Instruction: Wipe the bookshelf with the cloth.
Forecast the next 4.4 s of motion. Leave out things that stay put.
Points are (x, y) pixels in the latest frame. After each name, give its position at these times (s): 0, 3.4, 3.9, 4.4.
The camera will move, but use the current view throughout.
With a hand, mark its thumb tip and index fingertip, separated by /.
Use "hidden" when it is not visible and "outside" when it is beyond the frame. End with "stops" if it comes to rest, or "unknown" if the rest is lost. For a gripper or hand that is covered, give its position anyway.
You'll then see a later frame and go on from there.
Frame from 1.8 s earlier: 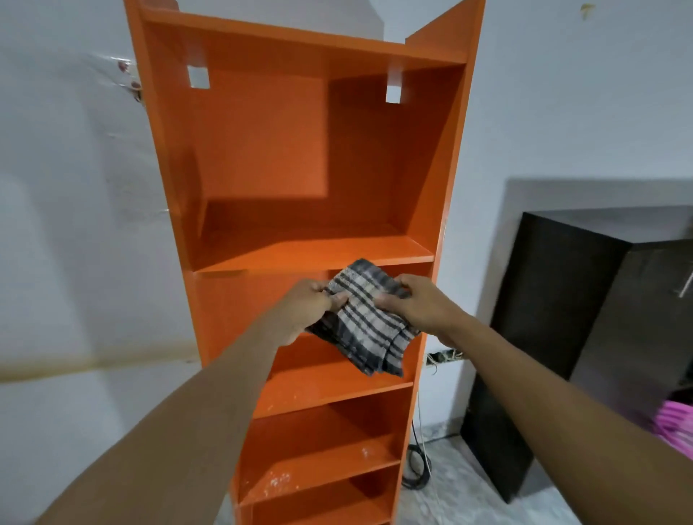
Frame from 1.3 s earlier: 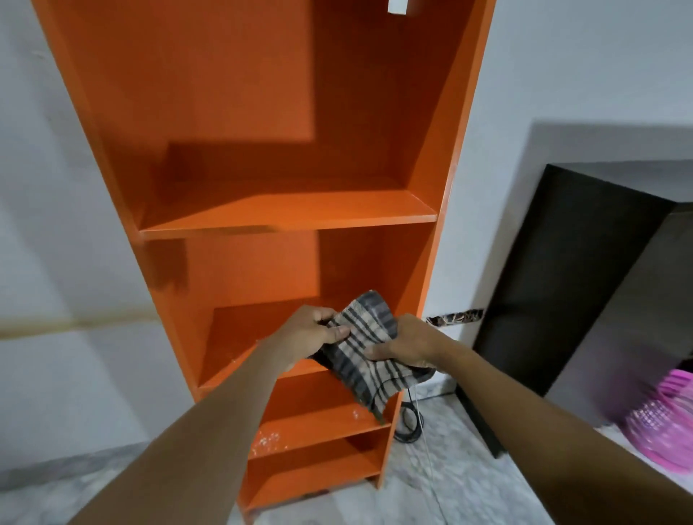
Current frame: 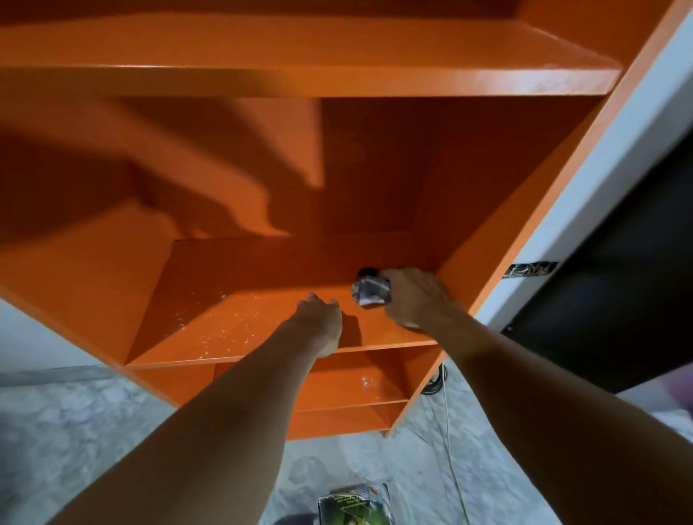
black and grey plaid cloth: (372, 288) (180, 343) (169, 279) (169, 318)
right hand: (391, 303)/(381, 283) (195, 357)/(182, 333) (173, 312)/(155, 276) (190, 334)/(184, 326)

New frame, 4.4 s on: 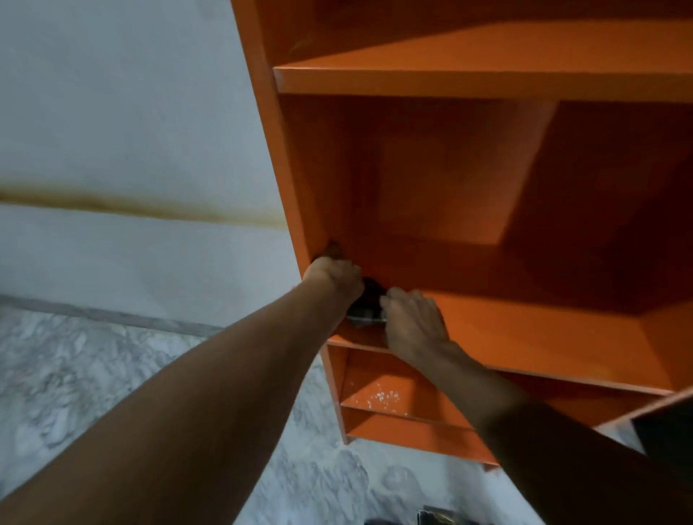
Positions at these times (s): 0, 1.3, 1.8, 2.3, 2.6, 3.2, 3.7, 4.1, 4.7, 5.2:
black and grey plaid cloth: (368, 304) (536, 358) (628, 397) (608, 397) (614, 432) (588, 423) (544, 438) (512, 441) (499, 417) (513, 387)
left hand: (338, 305)/(350, 290) (470, 361)/(476, 318) (523, 356)/(514, 322) (522, 363)/(521, 337) (526, 383)/(541, 340) (553, 394)/(543, 386) (505, 410)/(514, 406) (488, 427)/(496, 427) (476, 408)/(482, 402) (476, 415)/(458, 400)
right hand: (387, 323)/(378, 315) (554, 408)/(526, 381) (632, 438)/(603, 423) (623, 449)/(590, 411) (624, 443)/(629, 409) (601, 409)/(620, 415) (552, 427)/(555, 425) (514, 453)/(527, 447) (494, 428)/(499, 412) (528, 396)/(528, 383)

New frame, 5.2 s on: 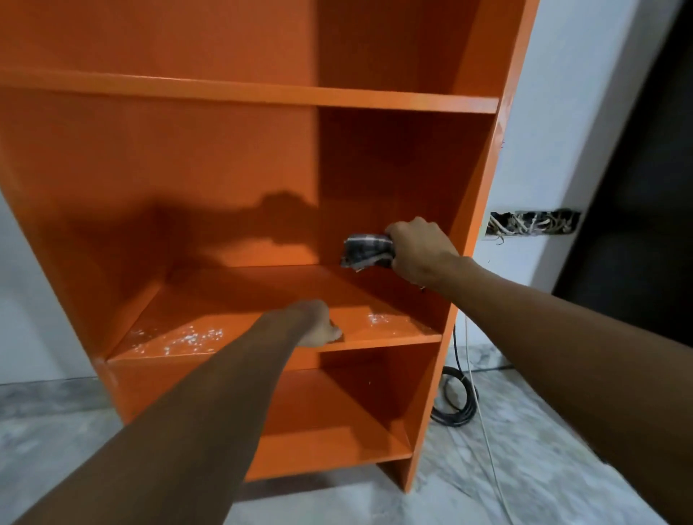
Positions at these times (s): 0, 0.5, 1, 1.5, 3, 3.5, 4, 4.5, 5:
black and grey plaid cloth: (369, 251) (361, 305) (369, 303) (382, 286) (300, 322) (276, 303) (198, 297) (144, 319) (162, 327)
left hand: (340, 325)/(318, 323) (343, 328)/(319, 326) (342, 328)/(316, 328) (341, 326)/(315, 325) (235, 329)/(236, 331) (130, 335)/(122, 324) (87, 302)/(93, 282) (80, 308)/(85, 288) (83, 310)/(92, 284)
right hand: (388, 254)/(385, 241) (379, 315)/(362, 298) (389, 313)/(372, 291) (406, 300)/(388, 268) (300, 328)/(307, 325) (252, 321)/(269, 300) (189, 310)/(206, 293) (156, 331)/(166, 341) (156, 342)/(157, 319)

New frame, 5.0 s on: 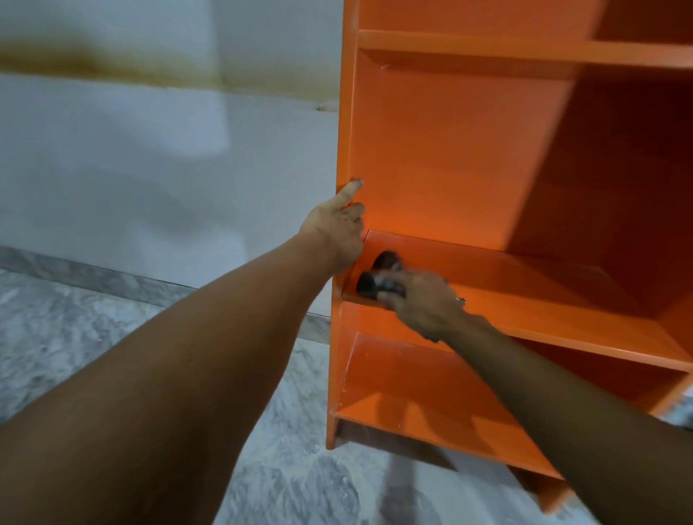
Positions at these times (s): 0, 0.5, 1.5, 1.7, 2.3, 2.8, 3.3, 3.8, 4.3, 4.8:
black and grey plaid cloth: (382, 279) (366, 292) (568, 330) (607, 335) (631, 296) (621, 309) (659, 356) (676, 418) (638, 401) (550, 474)
left hand: (337, 250)/(341, 230) (339, 248)/(338, 232) (493, 326)/(489, 289) (546, 341)/(527, 310) (562, 339)/(540, 335) (569, 338)/(540, 320) (564, 337)/(543, 326) (576, 369)/(561, 345) (604, 354)/(600, 363) (537, 421)/(540, 427)
right hand: (379, 291)/(376, 272) (364, 316)/(354, 297) (570, 355)/(566, 341) (612, 360)/(609, 344) (638, 327)/(639, 282) (634, 332)/(628, 325) (673, 385)/(669, 353) (655, 387)/(668, 382) (616, 380)/(621, 352) (548, 483)/(524, 445)

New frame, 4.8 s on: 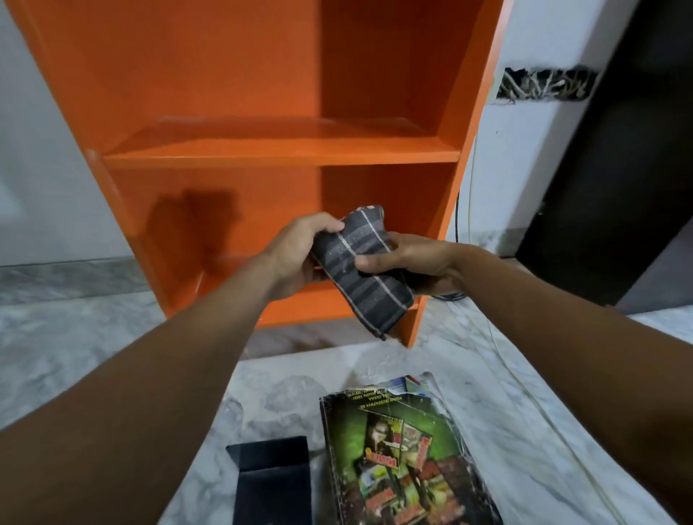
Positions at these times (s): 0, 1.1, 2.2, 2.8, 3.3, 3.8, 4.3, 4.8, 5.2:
black and grey plaid cloth: (364, 271) (382, 266) (369, 289) (363, 290) (358, 270) (316, 289) (257, 347) (322, 273) (245, 269)
left hand: (344, 228)/(350, 234) (348, 267)/(349, 270) (322, 307)/(324, 286) (311, 314)/(316, 301) (279, 314)/(278, 290) (262, 314)/(261, 296) (238, 324)/(242, 302) (183, 311)/(190, 288) (175, 304)/(187, 275)
right hand: (356, 270)/(345, 261) (390, 263)/(382, 260) (378, 285)/(359, 272) (370, 296)/(353, 281) (362, 279)/(365, 271) (334, 301)/(313, 279) (278, 350)/(254, 341) (292, 283)/(308, 267) (225, 284)/(225, 264)

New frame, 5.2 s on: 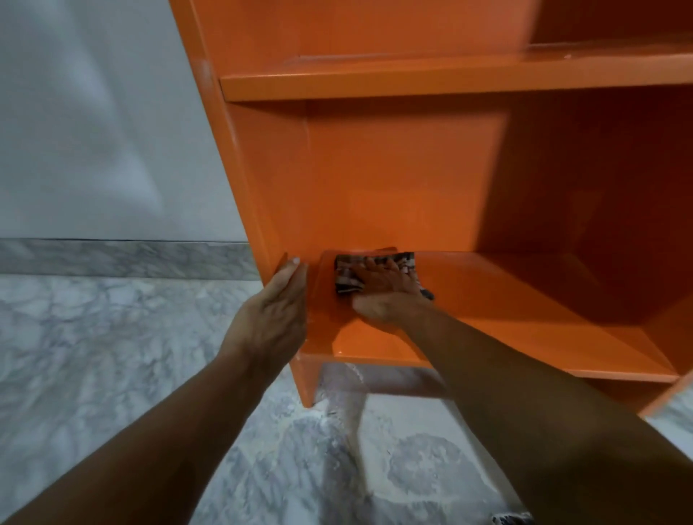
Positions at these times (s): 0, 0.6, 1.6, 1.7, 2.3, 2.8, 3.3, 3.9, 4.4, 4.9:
black and grey plaid cloth: (374, 273) (370, 300) (338, 339) (360, 350) (469, 344) (530, 345) (475, 262) (587, 346) (506, 363) (533, 355)
left hand: (290, 315)/(307, 276) (272, 322)/(284, 290) (278, 325)/(279, 302) (284, 330)/(280, 306) (370, 359)/(378, 327) (462, 367)/(461, 321) (450, 351)/(439, 299) (455, 369)/(451, 302) (489, 389)/(458, 307) (497, 339)/(491, 333)
right hand: (348, 290)/(348, 263) (392, 308)/(378, 290) (357, 383)/(336, 372) (378, 396)/(367, 377) (494, 381)/(470, 355) (554, 361)/(546, 311) (463, 272)/(464, 257) (591, 367)/(603, 348) (529, 386)/(511, 359) (551, 340)/(535, 349)

